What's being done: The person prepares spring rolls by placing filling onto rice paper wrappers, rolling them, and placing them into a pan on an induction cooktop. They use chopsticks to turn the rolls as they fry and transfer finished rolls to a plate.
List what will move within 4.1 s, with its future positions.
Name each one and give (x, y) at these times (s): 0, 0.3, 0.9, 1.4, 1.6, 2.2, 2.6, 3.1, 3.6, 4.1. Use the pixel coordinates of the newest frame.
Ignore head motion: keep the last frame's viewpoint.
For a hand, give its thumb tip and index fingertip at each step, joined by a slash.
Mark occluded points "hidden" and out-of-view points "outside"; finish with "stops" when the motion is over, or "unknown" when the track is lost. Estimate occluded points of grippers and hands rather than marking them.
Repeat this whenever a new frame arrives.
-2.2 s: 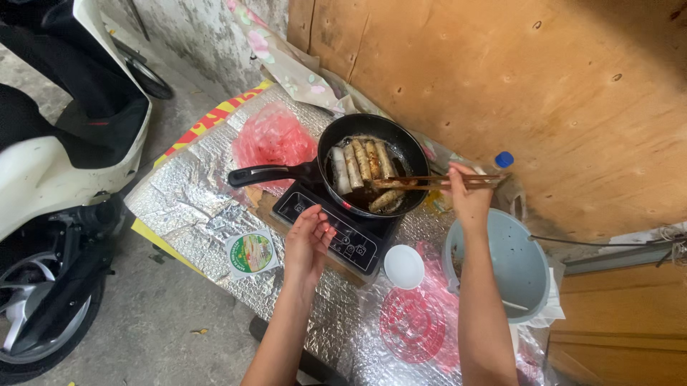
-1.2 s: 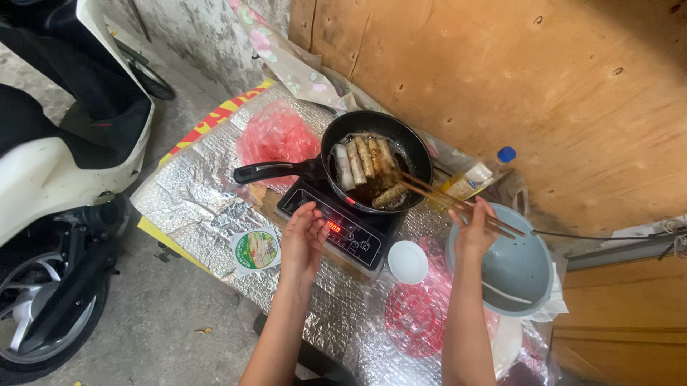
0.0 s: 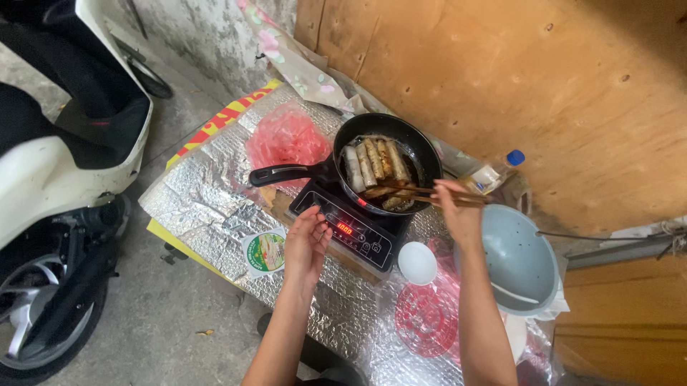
pair of wooden chopsticks: (432, 194) (456, 192) (468, 189) (495, 190) (478, 191) (468, 185) (458, 181) (441, 181) (497, 185) (474, 198)
dark browned spring roll: (381, 190) (391, 192) (390, 190) (392, 186) (392, 186) (392, 186) (390, 187) (392, 185) (410, 174) (401, 165)
left hand: (313, 216)/(316, 209) (316, 218)/(319, 210) (331, 219)/(335, 212) (337, 217)/(339, 211) (337, 217)/(340, 211) (332, 217)/(335, 210) (325, 216)/(328, 210) (320, 215)/(323, 208) (313, 212)/(316, 205) (316, 211)/(318, 203)
right hand: (442, 188)/(439, 181) (462, 183)/(460, 173) (491, 178)/(487, 172) (522, 181)/(517, 175) (501, 177)/(496, 173) (481, 172)/(477, 166) (470, 169)/(466, 160) (441, 170)/(437, 161) (529, 180)/(527, 176) (495, 199)/(496, 192)

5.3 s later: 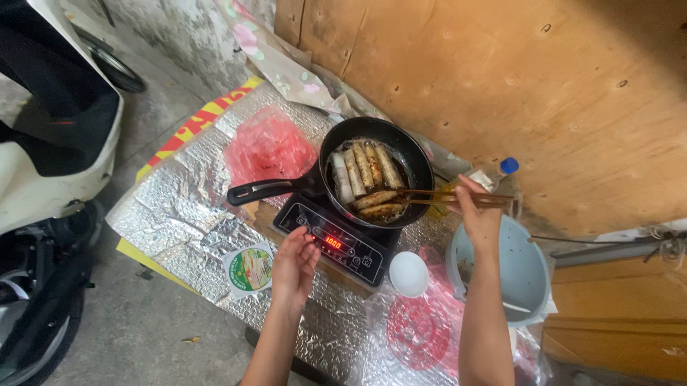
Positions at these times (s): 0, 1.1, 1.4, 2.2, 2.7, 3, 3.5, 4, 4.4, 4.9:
pair of wooden chopsticks: (453, 197) (430, 207) (428, 217) (491, 224) (421, 189) (412, 167) (436, 179) (446, 174) (437, 193) (442, 201)
dark browned spring roll: (376, 199) (399, 213) (399, 213) (397, 196) (373, 193) (364, 186) (372, 191) stops
left hand: (300, 238)/(304, 228) (314, 293)/(313, 282) (313, 292)/(313, 279) (308, 253)/(313, 244) (289, 241)/(292, 234) (271, 238)/(275, 230) (285, 235)/(291, 227) (294, 237)/(299, 229) stops
right hand: (460, 190)/(460, 177) (443, 193)/(438, 183) (431, 208)/(425, 198) (523, 222)/(519, 215) (434, 170)/(430, 163) (416, 151)/(413, 143) (441, 167)/(438, 158) (454, 167)/(454, 155) (445, 186)/(445, 176) (460, 196)/(462, 189)

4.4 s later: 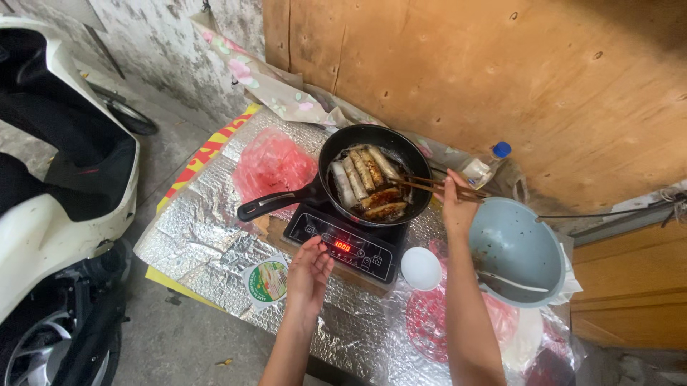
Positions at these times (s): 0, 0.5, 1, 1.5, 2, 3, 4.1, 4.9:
pair of wooden chopsticks: (442, 189) (449, 195) (442, 202) (436, 203) (448, 202) (450, 195) (443, 208) (417, 220)
right hand: (449, 180)/(448, 171) (466, 188)/(468, 181) (453, 196)/(456, 186) (448, 198)/(450, 187) (472, 196)/(470, 196) (466, 193)/(470, 183) (460, 200)/(457, 195) (419, 212)/(418, 204)

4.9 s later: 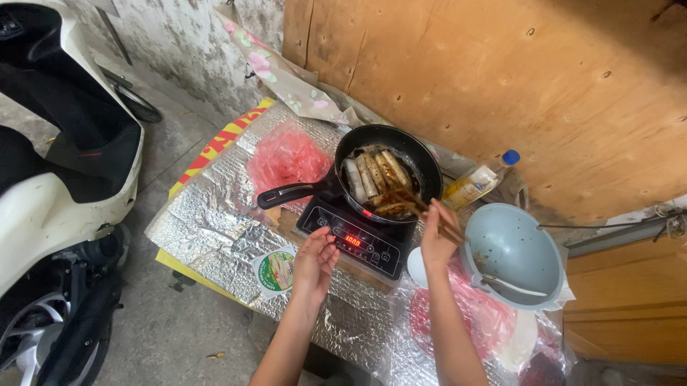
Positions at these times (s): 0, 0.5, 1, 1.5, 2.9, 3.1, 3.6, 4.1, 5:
pair of wooden chopsticks: (432, 217) (426, 214) (419, 213) (423, 216) (416, 268) stops
left hand: (322, 237)/(326, 230) (319, 238)/(323, 229) (321, 235)/(325, 229) (329, 240)/(331, 232) (374, 306)/(377, 299) (368, 318)/(370, 311) (472, 349)/(477, 344) (507, 355)/(506, 341) (496, 337)/(488, 328)
right hand: (432, 210)/(431, 202) (428, 205)/(428, 197) (420, 203)/(420, 194) (423, 204)/(422, 194) (429, 320)/(428, 305) (473, 323)/(472, 315) (490, 336)/(496, 336) (498, 334)/(490, 332) (504, 333)/(493, 330)

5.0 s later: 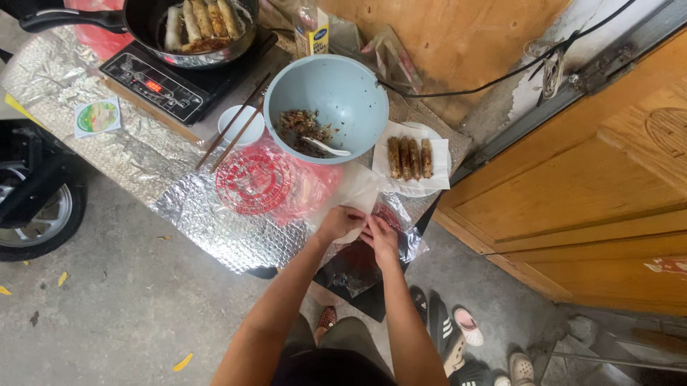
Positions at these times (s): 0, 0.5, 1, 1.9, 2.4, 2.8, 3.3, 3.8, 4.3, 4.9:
pair of wooden chopsticks: (234, 123) (234, 123) (234, 123) (234, 123) (234, 123) (234, 123) (228, 102) (232, 97) (222, 105) (222, 105)
round rice paper sheet: (348, 204) (350, 204) (344, 216) (254, 181) (260, 188) stops
left hand: (362, 222)/(361, 215) (360, 216)/(360, 211) (364, 222)/(365, 219) (237, 219)/(248, 207) (253, 234)/(261, 219) (257, 226)/(262, 215) (223, 147)/(213, 126) (210, 137)/(211, 115) (225, 204)/(205, 182) (234, 199)/(229, 181)
right hand: (370, 217)/(365, 216) (369, 219)/(383, 203) (376, 217)/(383, 209) (360, 215)/(350, 209) (306, 193)/(306, 191) (259, 140)/(256, 136) (265, 135)/(263, 135) (252, 134)/(247, 133) (256, 183)/(260, 181) (262, 176)/(263, 155)

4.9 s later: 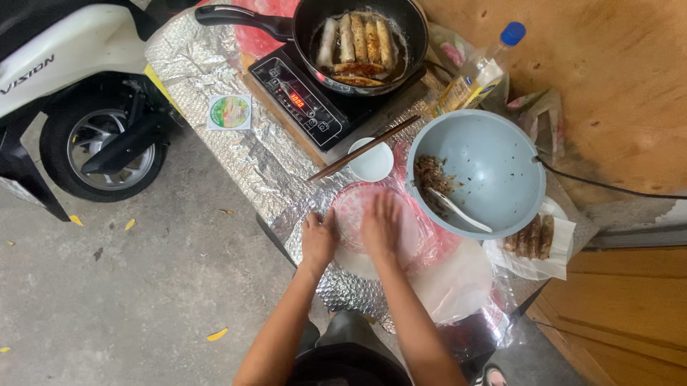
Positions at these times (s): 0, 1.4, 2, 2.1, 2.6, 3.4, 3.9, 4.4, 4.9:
left hand: (332, 228)/(332, 208) (332, 230)/(327, 207) (339, 246)/(339, 224) (339, 243)/(338, 223) (338, 244)/(338, 224) (339, 242)/(338, 224) (334, 242)/(334, 244) (343, 246)/(327, 236) (348, 252)/(345, 250)
right hand: (367, 212)/(373, 191) (368, 171)/(366, 164) (366, 258)/(359, 247) (390, 258)/(389, 245) (368, 238)/(366, 223) (369, 280)/(360, 268) (385, 263)/(384, 257) (393, 268)/(393, 260) (387, 258)/(386, 249)

